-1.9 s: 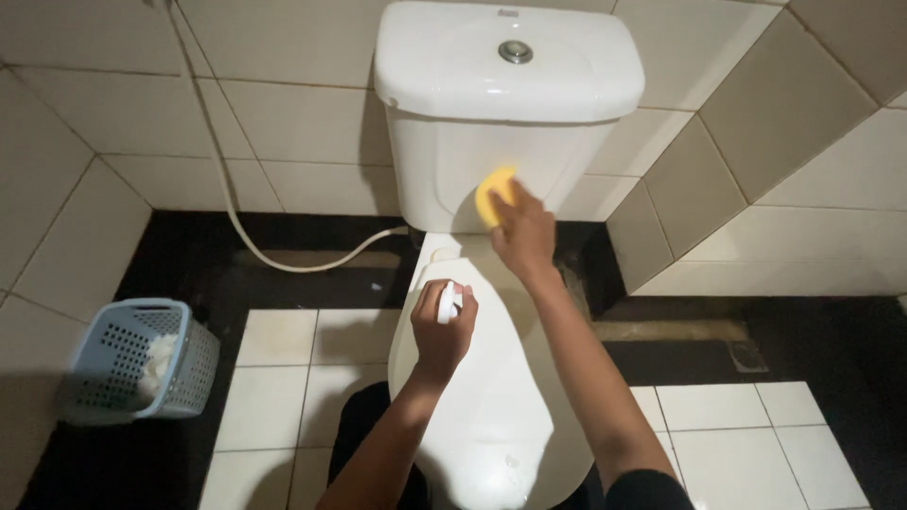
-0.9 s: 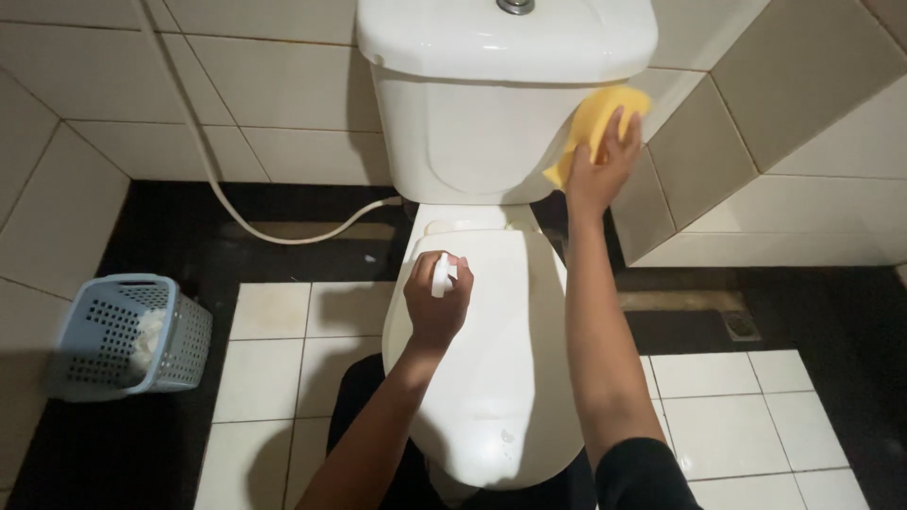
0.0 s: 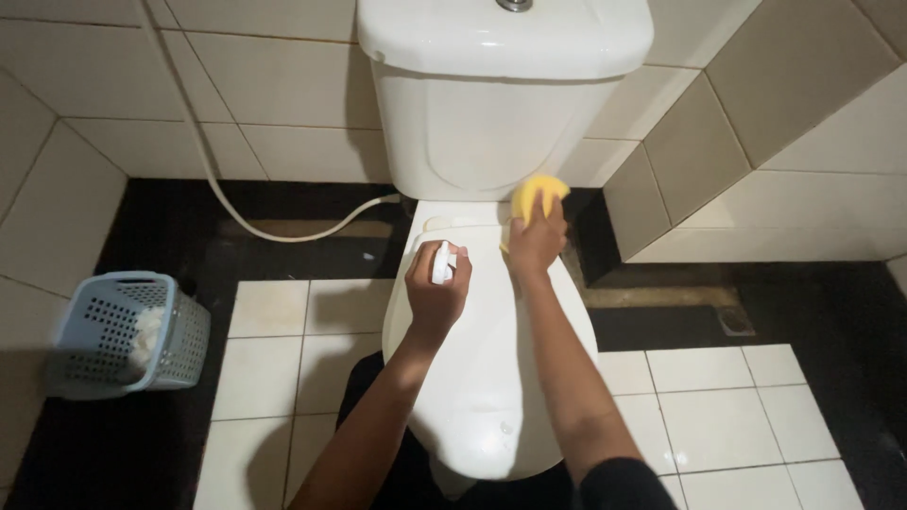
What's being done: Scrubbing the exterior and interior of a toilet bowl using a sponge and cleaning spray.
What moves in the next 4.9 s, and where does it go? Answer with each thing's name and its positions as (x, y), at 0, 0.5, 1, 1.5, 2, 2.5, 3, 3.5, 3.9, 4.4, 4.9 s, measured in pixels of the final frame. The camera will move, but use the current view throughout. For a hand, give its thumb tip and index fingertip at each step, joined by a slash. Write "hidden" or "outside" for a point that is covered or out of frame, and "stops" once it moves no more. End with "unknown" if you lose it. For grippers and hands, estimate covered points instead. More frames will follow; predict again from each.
yellow sponge: (536, 203) (483, 202) (481, 202) (481, 255) (564, 258) (544, 286) (488, 224) (454, 232) (495, 218) (549, 241) (485, 219)
white spray bottle: (442, 266) (442, 260) (444, 262) (442, 257) (446, 287) (444, 295) (418, 280) (408, 265) stops
left hand: (462, 248)/(457, 251) (461, 245)/(458, 248) (462, 244)/(458, 246) (461, 242)/(455, 242) (476, 283)/(465, 286) (483, 279)/(456, 294) (440, 261)/(439, 266) (427, 244)/(428, 246) stops
right hand: (509, 221)/(523, 195) (478, 225)/(477, 202) (479, 232)/(474, 201) (476, 280)/(477, 248) (548, 276)/(569, 246) (529, 306)/(547, 268) (476, 218)/(485, 197) (433, 217)/(422, 203) (491, 211)/(481, 199) (549, 227)/(557, 227) (456, 218)/(460, 208)

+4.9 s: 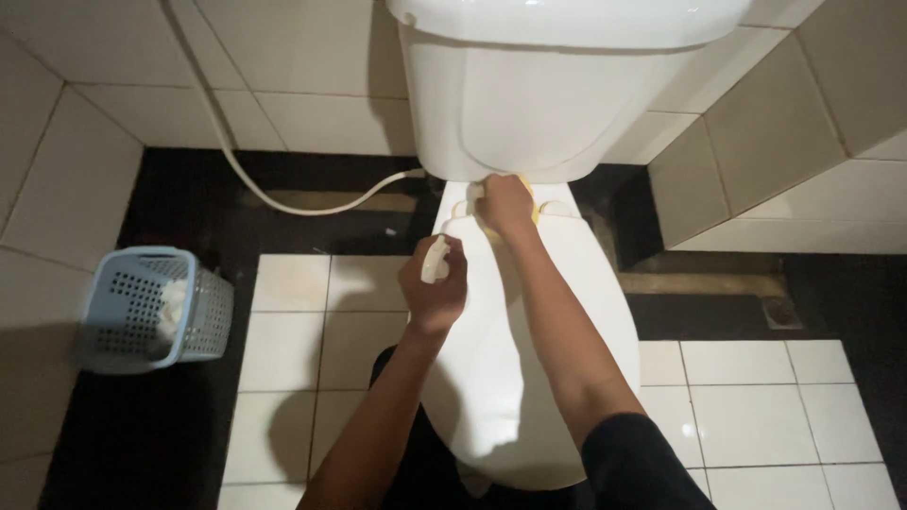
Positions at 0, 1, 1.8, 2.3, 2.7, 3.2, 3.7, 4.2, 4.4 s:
yellow sponge: (516, 205) (496, 200) (605, 283) (570, 279) (533, 310) (493, 335) (456, 281) (590, 321) (476, 359)
white spray bottle: (437, 262) (431, 255) (439, 279) (493, 305) (439, 351) (417, 332) (377, 343) (418, 350) (418, 341)
left hand: (453, 244)/(455, 242) (457, 237)/(449, 242) (470, 261)/(463, 262) (523, 306)/(505, 314) (468, 347)/(459, 331) (454, 329)/(436, 334) (418, 328)/(412, 324) (457, 341)/(452, 343) (462, 335)/(454, 346)
right hand: (484, 204)/(489, 193) (491, 229)/(486, 203) (580, 295)/(596, 256) (540, 312)/(556, 265) (519, 340)/(519, 299) (503, 356)/(494, 312) (472, 317)/(453, 278) (564, 348)/(572, 304) (493, 403)/(494, 350)

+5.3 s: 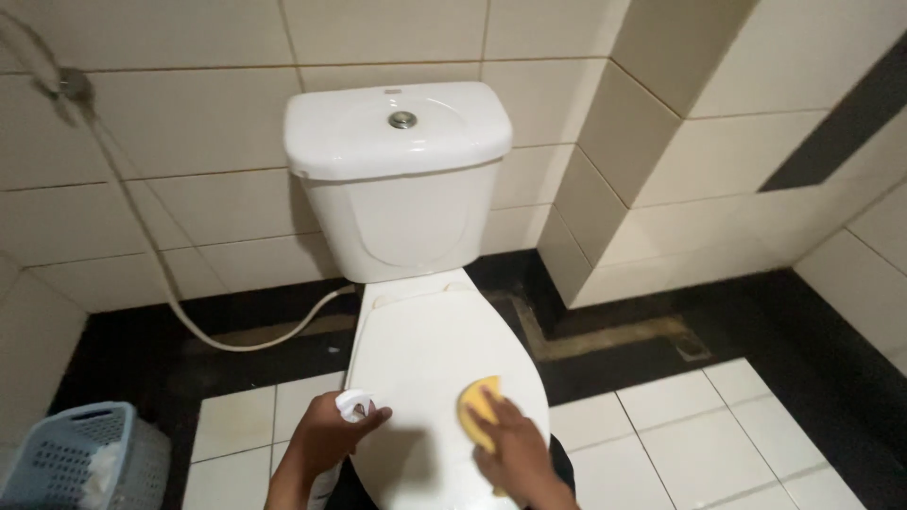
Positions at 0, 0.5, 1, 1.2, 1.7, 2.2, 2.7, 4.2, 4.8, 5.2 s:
yellow sponge: (482, 419) (420, 450) (428, 416) (461, 420) (468, 418) (472, 345) (427, 452) outside outside outside
white spray bottle: (349, 418) (332, 415) (338, 427) (335, 437) (339, 415) (314, 435) (333, 428) outside outside (351, 491)
left hand: (387, 412)/(365, 428) (371, 413)/(350, 430) (370, 434)/(348, 443) (375, 435)/(359, 445) (375, 404)/(365, 418) (347, 414)/(346, 413) (361, 415)/(349, 432) outside outside (363, 453)/(352, 469)
right hand: (480, 447)/(468, 407) (438, 489)/(409, 455) (441, 448)/(420, 410) (464, 453)/(449, 415) (467, 445)/(460, 406) (460, 370)/(459, 335) (443, 495)/(414, 468) outside outside/(620, 486) outside/(601, 440)

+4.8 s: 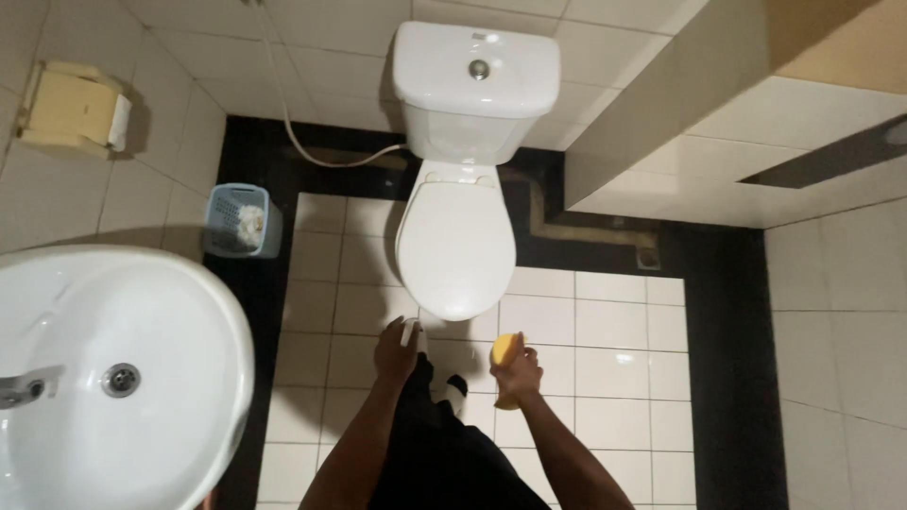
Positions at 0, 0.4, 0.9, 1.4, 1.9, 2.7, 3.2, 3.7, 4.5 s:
yellow sponge: (506, 367) (504, 342) (489, 290) (496, 298) (500, 295) (520, 265) (504, 252) (494, 226) (457, 213)
white spray bottle: (411, 336) (395, 299) (373, 264) (403, 279) (403, 292) (413, 278) (430, 249) (435, 184) (424, 142)
white toilet lid: (455, 251) (455, 251) (455, 251) (456, 249) (458, 252) (459, 236) (464, 206) (470, 166) (466, 120)
left hand: (421, 322)/(412, 324) (404, 285)/(396, 288) (378, 257)/(375, 261) (412, 273)/(403, 261) (416, 285)/(395, 269) (424, 271)/(406, 251) (444, 246)/(437, 229) (448, 185)/(444, 160) (433, 145)/(440, 126)
right hand: (487, 373)/(521, 337) (485, 343)/(528, 313) (475, 298)/(505, 266) (483, 304)/(503, 272) (486, 302)/(510, 268) (512, 257)/(535, 242) (493, 261)/(517, 224) (478, 245)/(513, 199) (437, 208)/(491, 187)

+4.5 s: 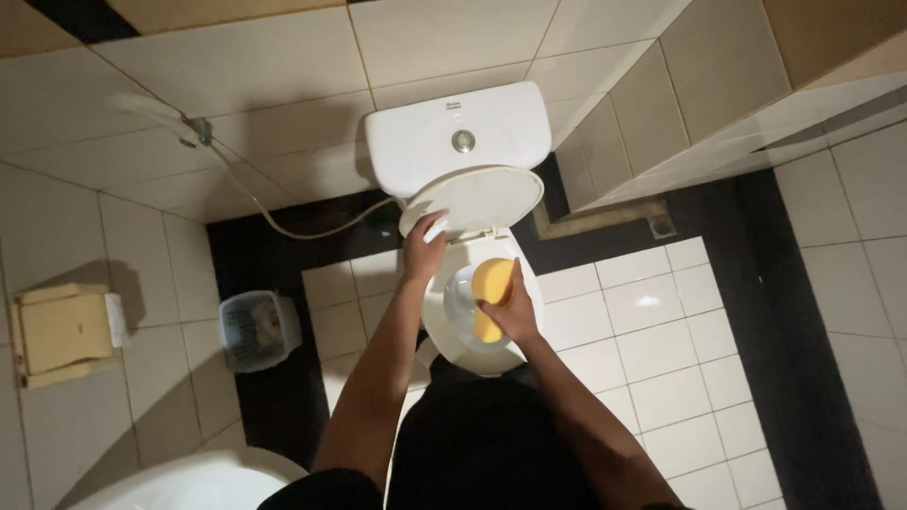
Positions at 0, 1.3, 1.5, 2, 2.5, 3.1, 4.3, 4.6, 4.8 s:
yellow sponge: (492, 296) (507, 328) (504, 327) stops
white spray bottle: (434, 231) (424, 307) (418, 305) (445, 292) (451, 290) (432, 291) (440, 291) (428, 289) (413, 291)
left hand: (444, 231)/(444, 209) (438, 292)/(434, 306) (429, 288)/(425, 310) (466, 287)/(458, 294) (475, 287)/(464, 295) (453, 277)/(446, 293) (463, 277)/(454, 294) (451, 277)/(442, 288) (432, 274)/(427, 291)
right hand: (473, 301)/(515, 256) (489, 333)/(528, 297) (491, 329)/(531, 297) (499, 321)/(498, 304) (486, 325)/(514, 297) (484, 317)/(508, 292) (486, 318)/(509, 295) stops

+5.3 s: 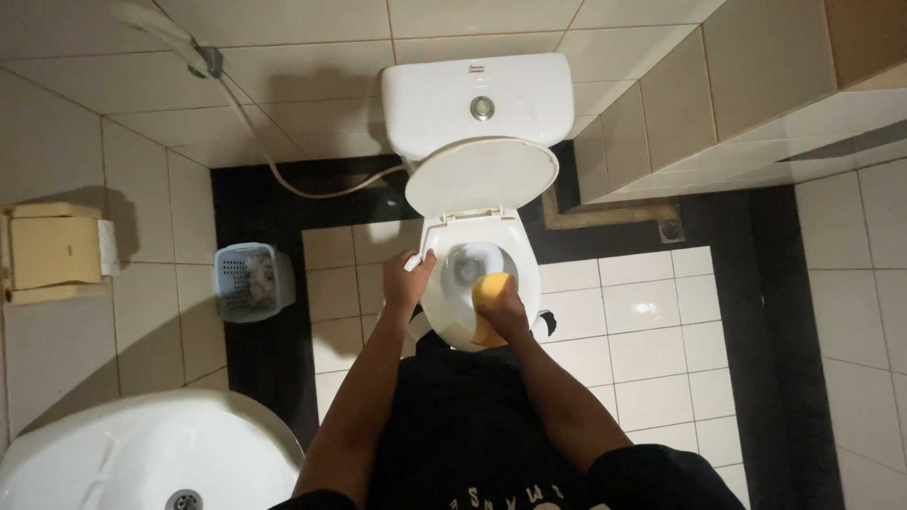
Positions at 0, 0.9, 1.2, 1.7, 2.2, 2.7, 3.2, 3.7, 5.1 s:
yellow sponge: (492, 305) (503, 238) (470, 224) (505, 194) (462, 198) (475, 240) (451, 281) (455, 283) (519, 186)
white spray bottle: (412, 264) (434, 251) (433, 251) (434, 266) (426, 266) (414, 269) (420, 243) (410, 249) (393, 273)
left hand: (432, 253)/(424, 272) (453, 250)/(446, 251) (450, 246)/(444, 251) (450, 259)/(445, 264) (431, 256)/(429, 249) (415, 244)/(423, 246) (411, 223)/(422, 228) (408, 233)/(423, 245) (397, 263)/(408, 273)
right hand: (483, 301)/(497, 276) (516, 228)/(515, 238) (490, 214)/(476, 224) (519, 186)/(512, 196) (448, 208)/(495, 194) (467, 247)/(502, 226) (447, 290)/(468, 250) (455, 285)/(471, 255) (517, 185)/(541, 201)

